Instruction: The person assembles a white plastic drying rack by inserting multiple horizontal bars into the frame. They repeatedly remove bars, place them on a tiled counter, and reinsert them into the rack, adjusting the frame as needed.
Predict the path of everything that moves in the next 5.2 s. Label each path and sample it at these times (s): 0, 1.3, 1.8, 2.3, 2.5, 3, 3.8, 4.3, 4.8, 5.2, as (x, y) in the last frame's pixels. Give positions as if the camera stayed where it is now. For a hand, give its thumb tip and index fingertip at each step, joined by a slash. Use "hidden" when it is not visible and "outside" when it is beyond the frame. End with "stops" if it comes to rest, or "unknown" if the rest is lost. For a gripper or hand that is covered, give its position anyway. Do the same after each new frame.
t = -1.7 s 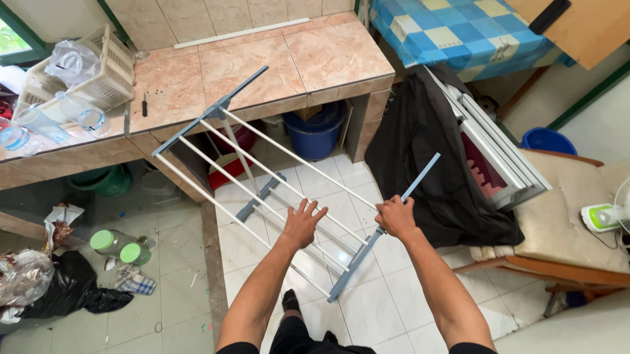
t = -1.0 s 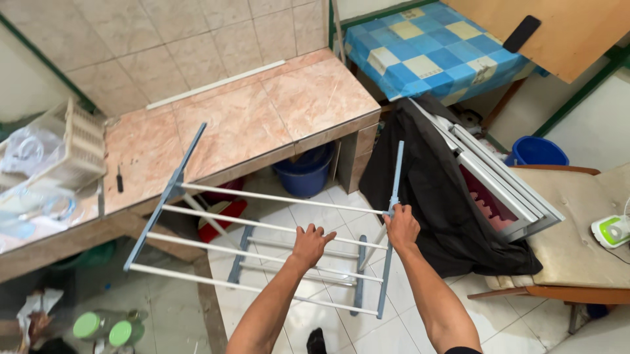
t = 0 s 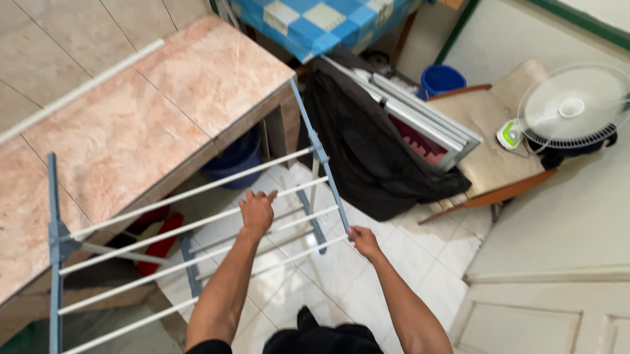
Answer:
white and blue drying rack: (202, 226) (205, 226) (201, 227) (201, 227) (200, 225) (206, 221) (221, 211) (209, 218) (196, 223) (202, 232)
white rack bar: (197, 299) (201, 297) (207, 301) (207, 298) (206, 297) (224, 280) (255, 268) (241, 276) (213, 283) (213, 295)
left hand: (266, 205)/(276, 194) (305, 188)/(312, 167) (317, 168)/(326, 148) (317, 168)/(326, 147) (314, 171)/(326, 148) (220, 218)/(215, 201) (64, 341)/(54, 322) (60, 329)/(50, 314) (187, 298)/(174, 280) (297, 279)/(299, 263)
right hand: (347, 227)/(345, 229) (355, 218)/(353, 233) (352, 217)/(354, 237) (351, 211)/(354, 230) (351, 212)/(353, 231) (308, 191)/(315, 176) (181, 257)/(186, 255) (184, 258)/(184, 247) (315, 282)/(314, 276) (371, 258)/(365, 255)

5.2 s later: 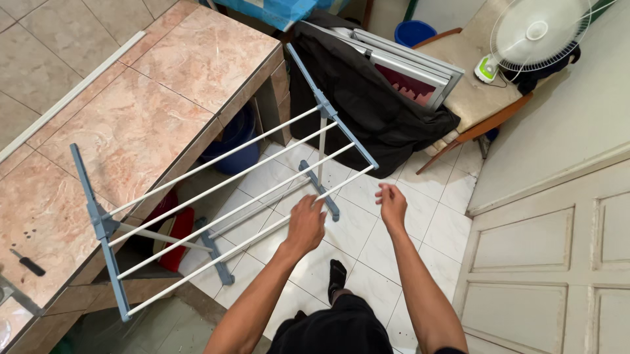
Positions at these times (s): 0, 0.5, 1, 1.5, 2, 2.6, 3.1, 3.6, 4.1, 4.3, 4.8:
white and blue drying rack: (228, 187) (230, 183) (233, 178) (230, 176) (232, 160) (231, 168) (229, 168) (229, 167) (232, 166) (229, 168) (224, 175)
white rack bar: (251, 240) (249, 240) (251, 238) (258, 226) (275, 202) (276, 211) (273, 211) (272, 211) (274, 208) (271, 213) (263, 224)
left hand: (324, 214)/(322, 200) (366, 175)/(367, 167) (370, 170)/(367, 168) (284, 214)/(278, 218) (133, 297)/(118, 291) (138, 293)/(142, 286) (135, 294)/(139, 288) (134, 294)/(138, 288) (138, 294)/(142, 287) (132, 296)/(124, 294) (219, 265)/(211, 255)
right hand: (384, 188)/(379, 188) (373, 153)/(367, 165) (371, 149)/(366, 162) (312, 168)/(314, 164) (185, 265)/(184, 257) (139, 299)/(147, 293) (137, 299)/(146, 292) (141, 296)/(152, 289) (142, 301)/(149, 289) (159, 296)/(164, 284) (221, 258)/(221, 250)

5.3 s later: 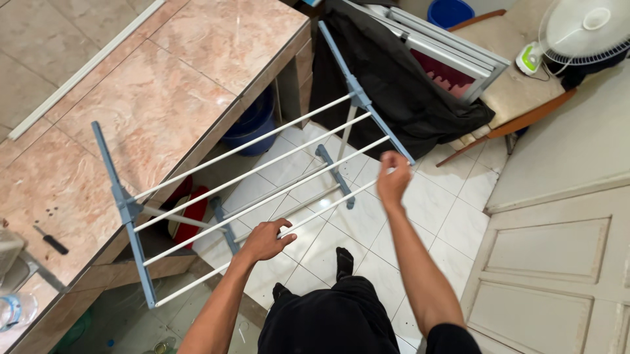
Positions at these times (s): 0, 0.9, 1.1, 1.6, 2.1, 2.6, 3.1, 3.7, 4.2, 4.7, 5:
white rack bar: (282, 233) (280, 231) (276, 237) (274, 237) (262, 234) (269, 235) (267, 229) (268, 233) (275, 228) (259, 229) (267, 219)
left hand: (295, 237)/(288, 225) (364, 186)/(352, 194) (364, 183)/(348, 201) (370, 189)/(355, 193) (359, 178)/(345, 196) (372, 175)/(360, 192) (376, 179)/(364, 187) (379, 181)/(367, 187) (382, 181)/(371, 181) (380, 173)/(371, 188) (382, 179)/(369, 182)
right hand: (385, 156)/(386, 156) (410, 144)/(401, 161) (409, 145)/(400, 163) (408, 146)/(399, 162) stops

